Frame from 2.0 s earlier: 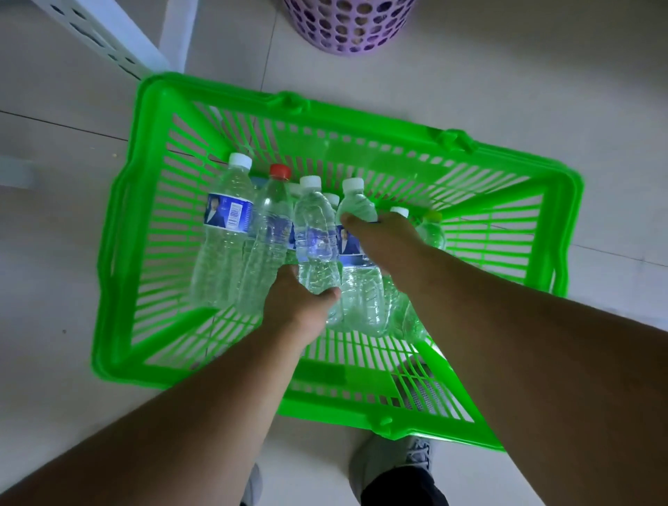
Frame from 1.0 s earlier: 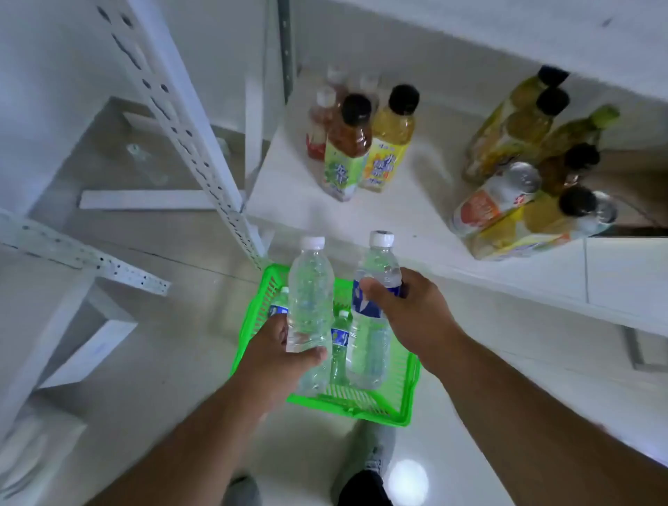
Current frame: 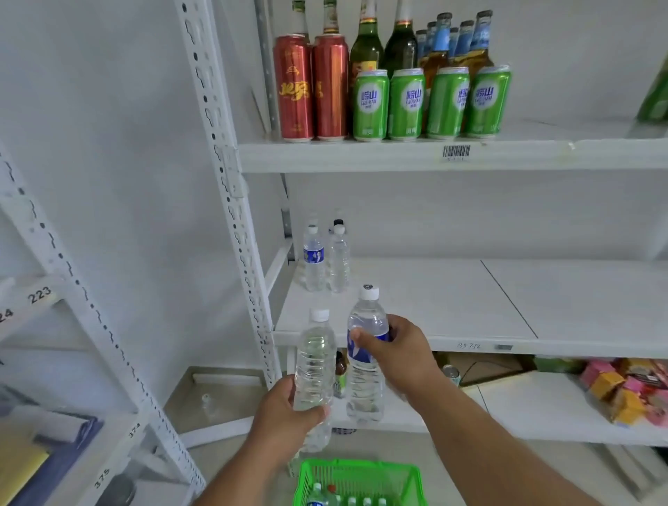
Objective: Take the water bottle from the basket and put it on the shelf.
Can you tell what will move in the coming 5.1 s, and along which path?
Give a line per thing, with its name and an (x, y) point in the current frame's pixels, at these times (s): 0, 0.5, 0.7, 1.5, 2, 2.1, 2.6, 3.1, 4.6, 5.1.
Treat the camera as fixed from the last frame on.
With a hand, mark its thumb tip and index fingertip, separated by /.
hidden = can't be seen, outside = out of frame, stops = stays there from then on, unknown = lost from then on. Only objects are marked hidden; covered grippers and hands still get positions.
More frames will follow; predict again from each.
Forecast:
clear unlabeled water bottle with white cap: (315, 378) (339, 343) (334, 330) (309, 282) (312, 273) stops
blue-label water bottle with white cap: (366, 355) (386, 319) (382, 308) (345, 278) (340, 271) (339, 269) (339, 266) (338, 272) stops
left hand: (327, 415)/(317, 389) (352, 374)/(342, 351) (347, 360)/(340, 340) (318, 304)/(310, 292) (319, 291)/(313, 279) (320, 288)/(313, 277) (321, 286)/(312, 276) (318, 295)/(301, 281) (299, 497)/(288, 475) (307, 498)/(297, 493)
right hand: (356, 330)/(361, 328) (380, 297)/(383, 289) (376, 287)/(377, 281) (334, 261)/(338, 256) (333, 261)/(337, 258) (333, 260)/(336, 257) (329, 260)/(333, 249) (337, 275)/(355, 267) (338, 484)/(357, 464) (328, 491)/(344, 479)

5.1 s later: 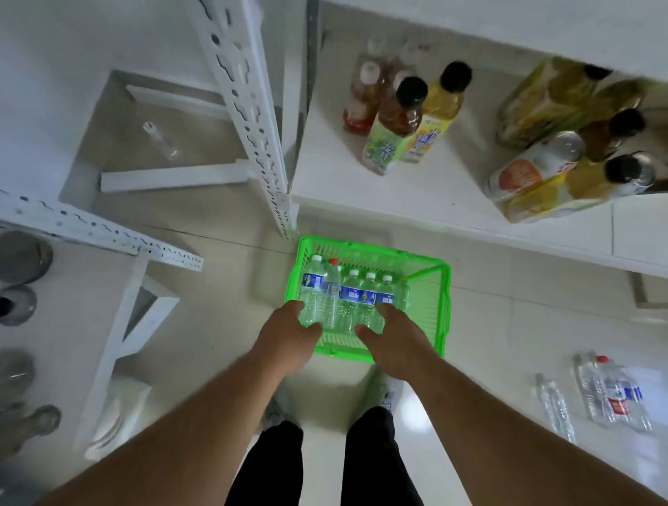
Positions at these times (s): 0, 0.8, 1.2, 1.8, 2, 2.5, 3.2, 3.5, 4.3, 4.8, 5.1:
blue-label water bottle with white cap: (311, 289) (311, 289) (325, 290) (331, 296) (340, 289) (472, 487) hidden hidden hidden hidden hidden
clear water bottle with red cap: (331, 293) (331, 293) (344, 293) (359, 291) (383, 281) hidden hidden hidden hidden hidden hidden
left hand: (319, 323)/(301, 305) (321, 305)/(309, 290) (335, 301)/(313, 295) (337, 314)/(327, 308) (348, 315)/(338, 300) outside unknown
right hand: (356, 324)/(378, 301) (332, 277)/(342, 278) (338, 274)/(348, 286) (357, 271)/(362, 278) (380, 259)/(388, 267) unknown

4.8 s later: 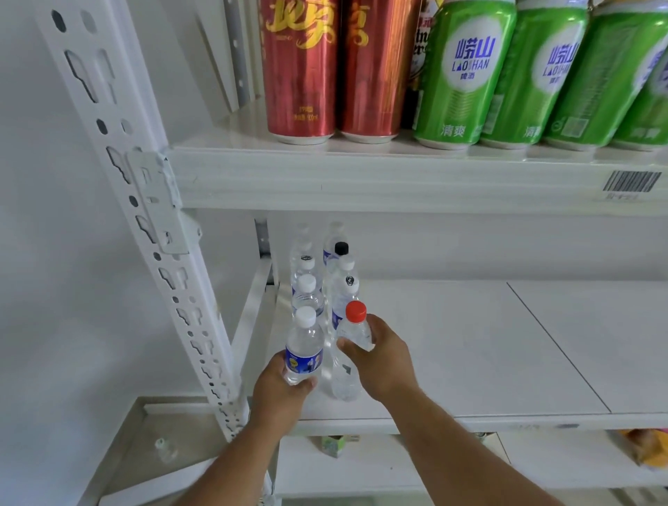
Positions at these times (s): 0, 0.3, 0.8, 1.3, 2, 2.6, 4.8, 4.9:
left hand: (317, 380)/(301, 354) (320, 373)/(303, 346) (322, 372)/(304, 344) (309, 396)/(283, 366) outside outside outside outside
right hand: (341, 339)/(351, 320) (340, 340)/(349, 318) (342, 343)/(354, 312) (356, 382)/(374, 352) outside outside outside outside

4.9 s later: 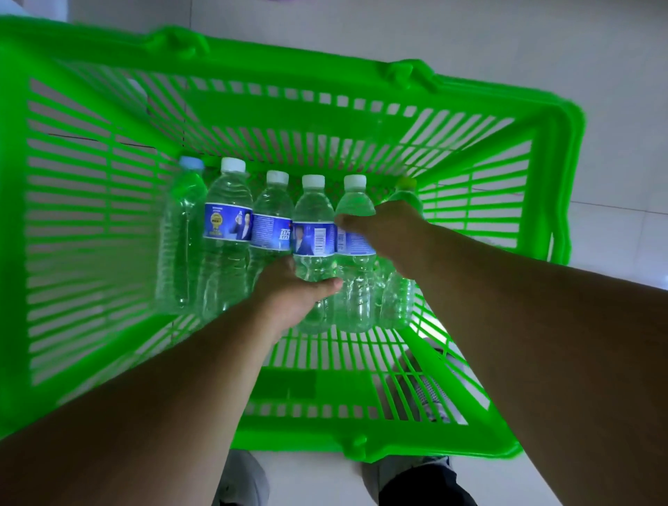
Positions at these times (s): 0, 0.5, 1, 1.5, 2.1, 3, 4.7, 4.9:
blue-label water bottle with white cap: (313, 252) (284, 261) hidden hidden hidden hidden hidden hidden
blue-label water bottle with white cap: (355, 252) (376, 277) hidden hidden hidden hidden hidden hidden
left hand: (343, 278)/(298, 257) (325, 304)/(318, 284) unknown
right hand: (331, 212)/(360, 226) (346, 183)/(354, 216) unknown

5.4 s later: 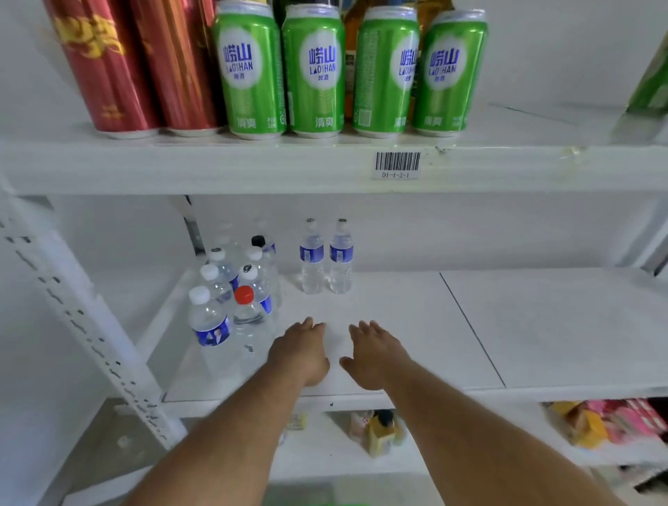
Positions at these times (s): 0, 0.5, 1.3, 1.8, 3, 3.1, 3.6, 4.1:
left hand: (322, 354)/(321, 317) (324, 470)/(317, 419) outside outside outside outside outside outside
right hand: (341, 355)/(355, 325) (350, 469)/(360, 420) outside outside outside outside outside outside

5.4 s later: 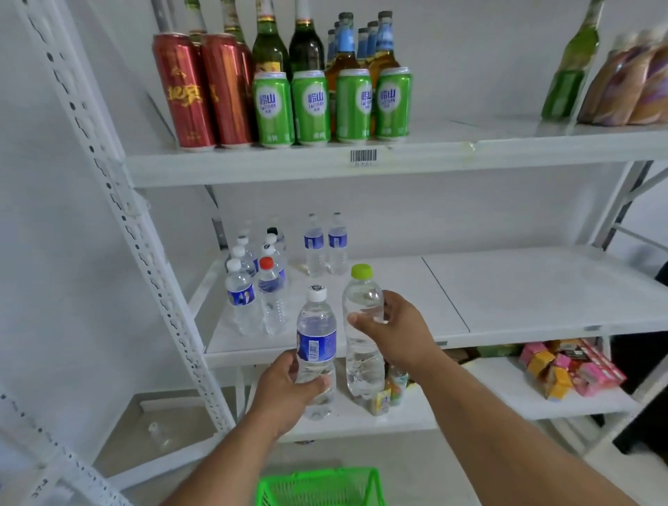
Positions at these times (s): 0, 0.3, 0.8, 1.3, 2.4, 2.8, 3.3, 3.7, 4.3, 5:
blue-label water bottle with white cap: (316, 353) (339, 338) (325, 301) (319, 287) (316, 257) stops
clear water bottle with lime-green cap: (363, 332) (383, 311) (362, 280) (353, 265) (340, 252) stops
left hand: (329, 383)/(317, 360) (354, 364)/(340, 343) (336, 319)/(325, 302) (327, 301)/(317, 286) (324, 268)/(316, 260) (325, 269)/(319, 257) (323, 276)/(305, 267) (327, 308)/(318, 288) (331, 386)/(327, 364) outside/(229, 483)
right hand: (353, 315)/(362, 304) (373, 294)/(380, 285) (352, 266)/(360, 258) (345, 253)/(352, 249) (335, 246)/(339, 239) (335, 245)/(341, 240) (337, 257)/(347, 252) (344, 300)/(357, 284) (350, 382)/(363, 359) (307, 485)/(331, 457)

